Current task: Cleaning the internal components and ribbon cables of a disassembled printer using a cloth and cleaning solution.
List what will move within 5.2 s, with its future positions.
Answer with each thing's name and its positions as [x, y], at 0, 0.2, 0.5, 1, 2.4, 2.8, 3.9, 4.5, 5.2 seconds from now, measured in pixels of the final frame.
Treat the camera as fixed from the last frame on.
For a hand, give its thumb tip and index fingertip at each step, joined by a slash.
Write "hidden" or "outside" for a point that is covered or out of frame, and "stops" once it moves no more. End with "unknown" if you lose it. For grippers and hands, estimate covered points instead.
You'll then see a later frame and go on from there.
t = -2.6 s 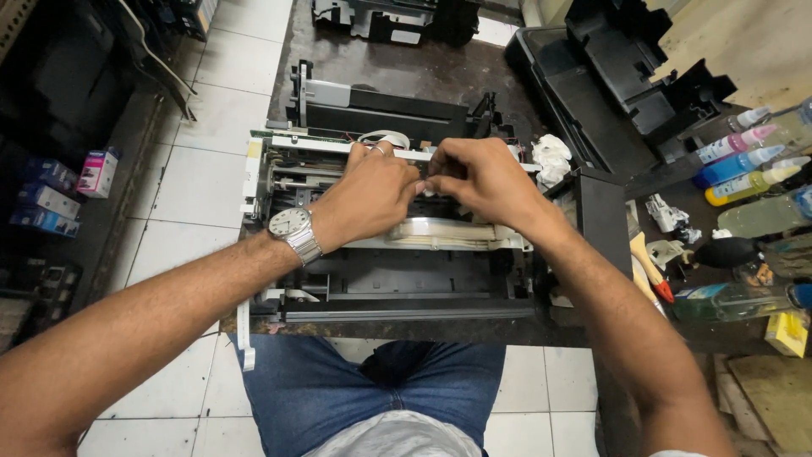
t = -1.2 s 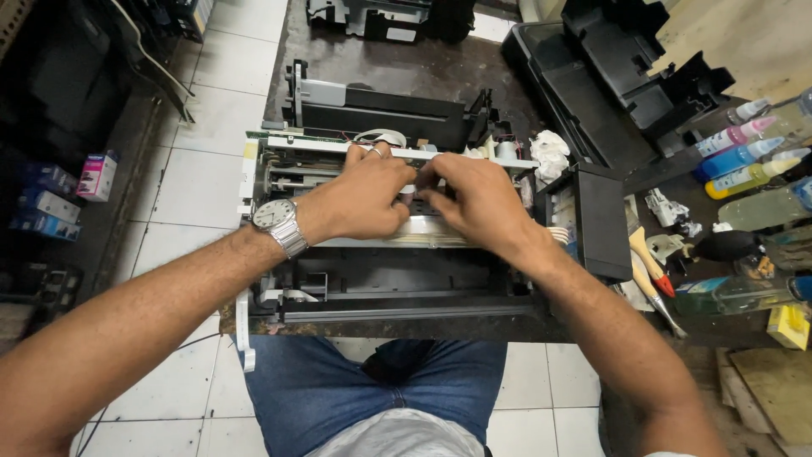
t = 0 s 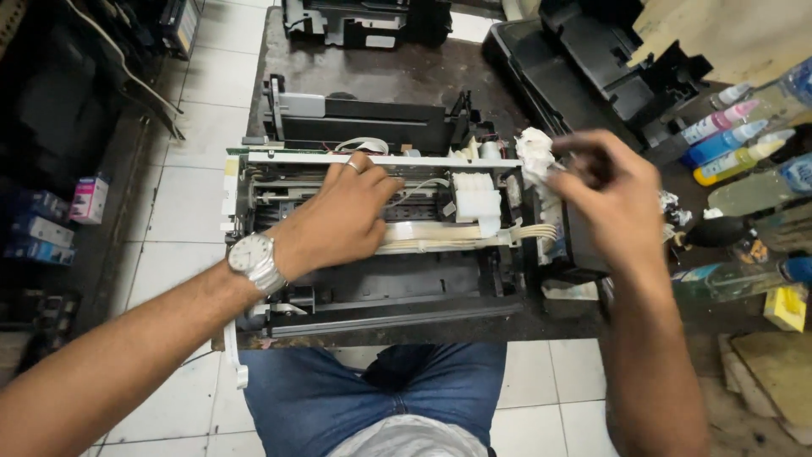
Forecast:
small crumpled stained tissue: hidden [598, 231] [614, 264] hidden hidden [638, 233] [638, 233] [638, 233] [651, 244]
white print head carriage: [476, 201] [476, 201] [476, 201] [476, 201] [476, 201] [476, 201] [307, 192] [273, 195] [273, 195]
left hand: [374, 222]/[396, 194] [348, 242]/[385, 194] [71, 368]/[52, 338] [276, 368]/[258, 359] [263, 363]/[255, 361] [270, 351]/[254, 350] [265, 351]/[262, 341] [226, 348]/[226, 340] [275, 209]/[267, 199]
right hand: [545, 181]/[552, 147] [616, 235]/[621, 215] [635, 277]/[641, 267] [444, 198]/[439, 202] [656, 235]/[661, 240] [507, 224]/[517, 229] [350, 262]/[378, 258] [660, 240]/[649, 256] [657, 247]/[665, 238]

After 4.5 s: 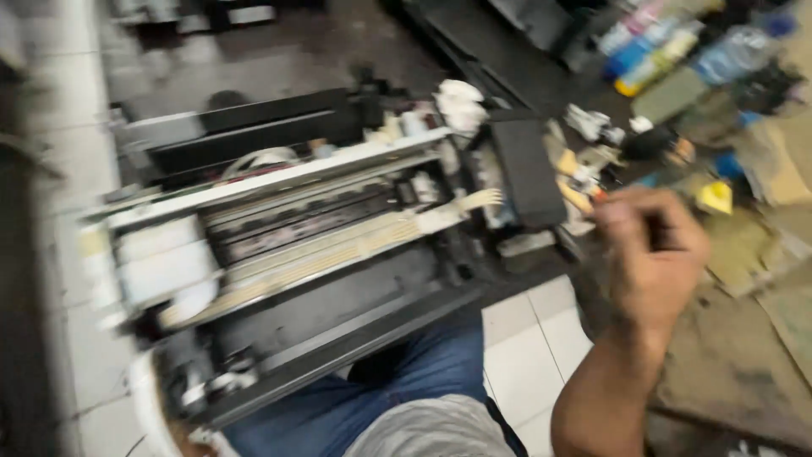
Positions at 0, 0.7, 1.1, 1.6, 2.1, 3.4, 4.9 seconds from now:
small crumpled stained tissue: [587, 175] [599, 188] [515, 222] [315, 231] [252, 206] hidden hidden
left hand: [197, 418]/[194, 411] [172, 315]/[156, 307] [243, 239]/[234, 235] [237, 189]/[239, 182] [241, 185]/[242, 182] [241, 184]/[245, 188] [271, 209]/[268, 233]
right hand: [612, 211]/[604, 229] [604, 184]/[609, 173] [536, 198]/[531, 181] [334, 217]/[318, 207] [280, 196]/[293, 206] [285, 197]/[283, 199] [293, 217]/[309, 228]

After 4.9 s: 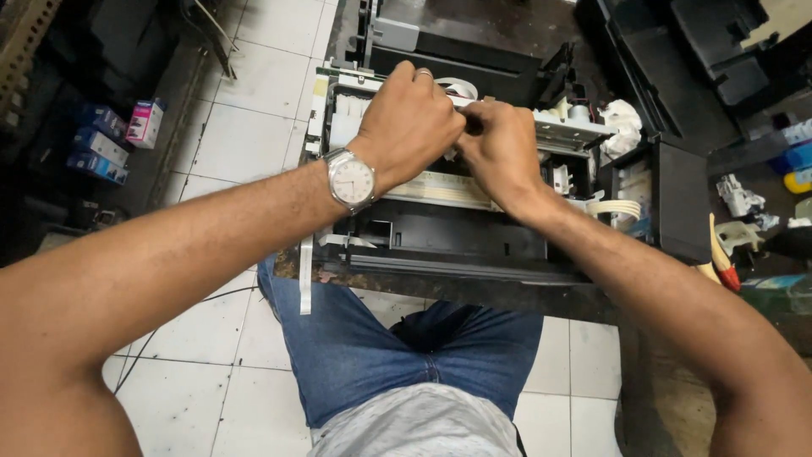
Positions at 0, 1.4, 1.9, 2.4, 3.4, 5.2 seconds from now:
white print head carriage: [348, 122] [348, 122] [348, 122] [348, 122] [525, 150] [465, 152]
left hand: [435, 117]/[424, 136] [185, 202]/[180, 187] [198, 228]/[199, 223] [420, 167]/[349, 136] [589, 184]/[527, 216] outside

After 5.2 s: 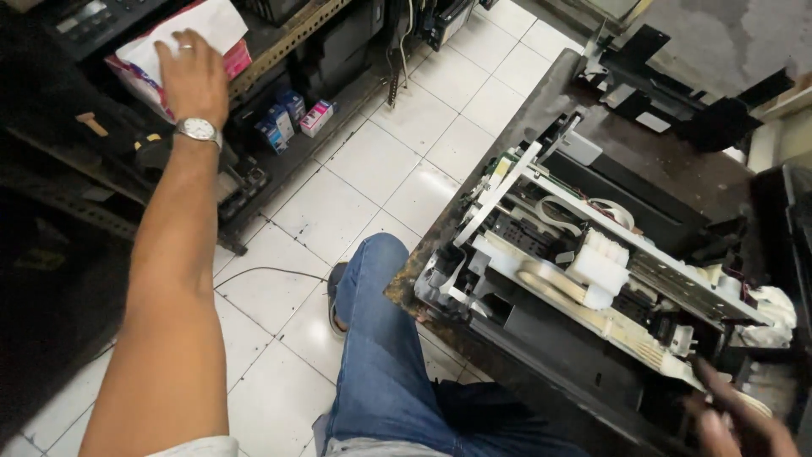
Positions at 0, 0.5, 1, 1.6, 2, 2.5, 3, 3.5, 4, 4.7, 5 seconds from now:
white tissue sheet: [197, 28] [212, 25] [542, 40] outside [789, 272] [800, 276] [800, 278] [801, 285] [801, 275] outside outside
left hand: [217, 75]/[208, 48] [205, 69]/[198, 58] outside outside outside [798, 258]/[798, 208] outside outside outside outside outside

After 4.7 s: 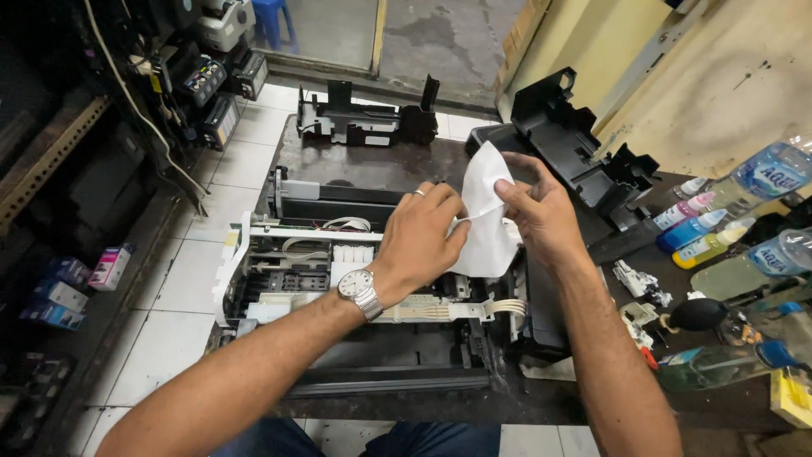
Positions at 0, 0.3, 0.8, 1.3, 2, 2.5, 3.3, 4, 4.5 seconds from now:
white tissue sheet: [485, 213] [480, 232] [459, 215] [459, 206] [461, 210] [459, 205] [459, 213] stops
green spray bottle with blue nozzle: [714, 366] [714, 366] [714, 366] [714, 366] [714, 366] [714, 366] [714, 366] [714, 366] [778, 440]
left hand: [466, 224]/[461, 220] [468, 217]/[467, 217] [450, 185]/[452, 183] [443, 198]/[437, 145] [452, 203]/[440, 187] [446, 206]/[440, 188] [447, 207]/[436, 194] [449, 211]/[458, 206] [449, 218]/[461, 194]
right hand: [495, 185]/[505, 157] [525, 173]/[529, 143] [503, 187]/[495, 165] [478, 202]/[493, 167] [487, 187]/[487, 186] [466, 208]/[469, 192] [477, 210]/[477, 206] [762, 353]/[806, 346] [788, 393]/outside

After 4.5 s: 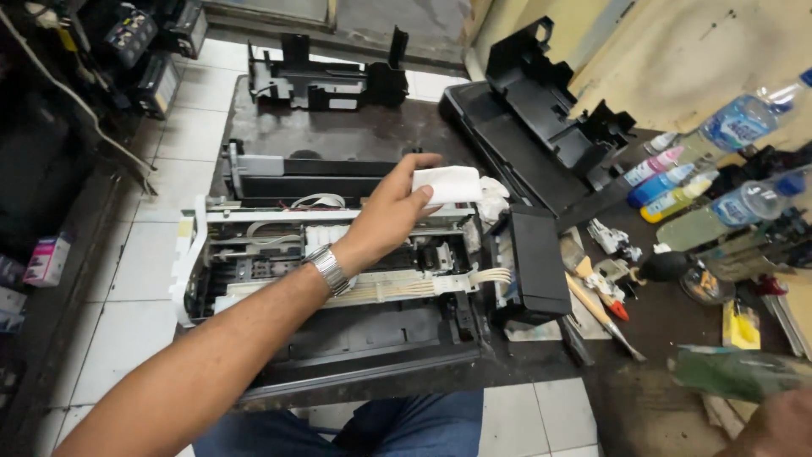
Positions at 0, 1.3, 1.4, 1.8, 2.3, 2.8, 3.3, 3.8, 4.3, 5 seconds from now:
white tissue sheet: [447, 185] [497, 222] [497, 220] [494, 219] [488, 215] [467, 190] [450, 226] [450, 247] [452, 235] [438, 236]
green spray bottle with blue nozzle: [736, 374] [544, 355] [544, 356] [543, 365] [716, 368] [708, 322] [692, 331] [652, 353] stops
left hand: [431, 188]/[442, 161] [473, 220]/[496, 190] [472, 218]/[495, 186] [474, 218]/[492, 186] [468, 212]/[483, 188] [446, 178]/[450, 172] [442, 205]/[448, 201] [439, 228]/[442, 206] [371, 267]/[364, 262] [290, 259]/[285, 258]
right hand: [747, 334]/[779, 336] [535, 274]/[529, 285] [540, 274]/[532, 292] [528, 284]/[522, 295] outside [769, 284]/[795, 294] [638, 288]/[642, 262] [466, 257]/[467, 248] [469, 241]/[476, 239] [451, 238]/[456, 240]

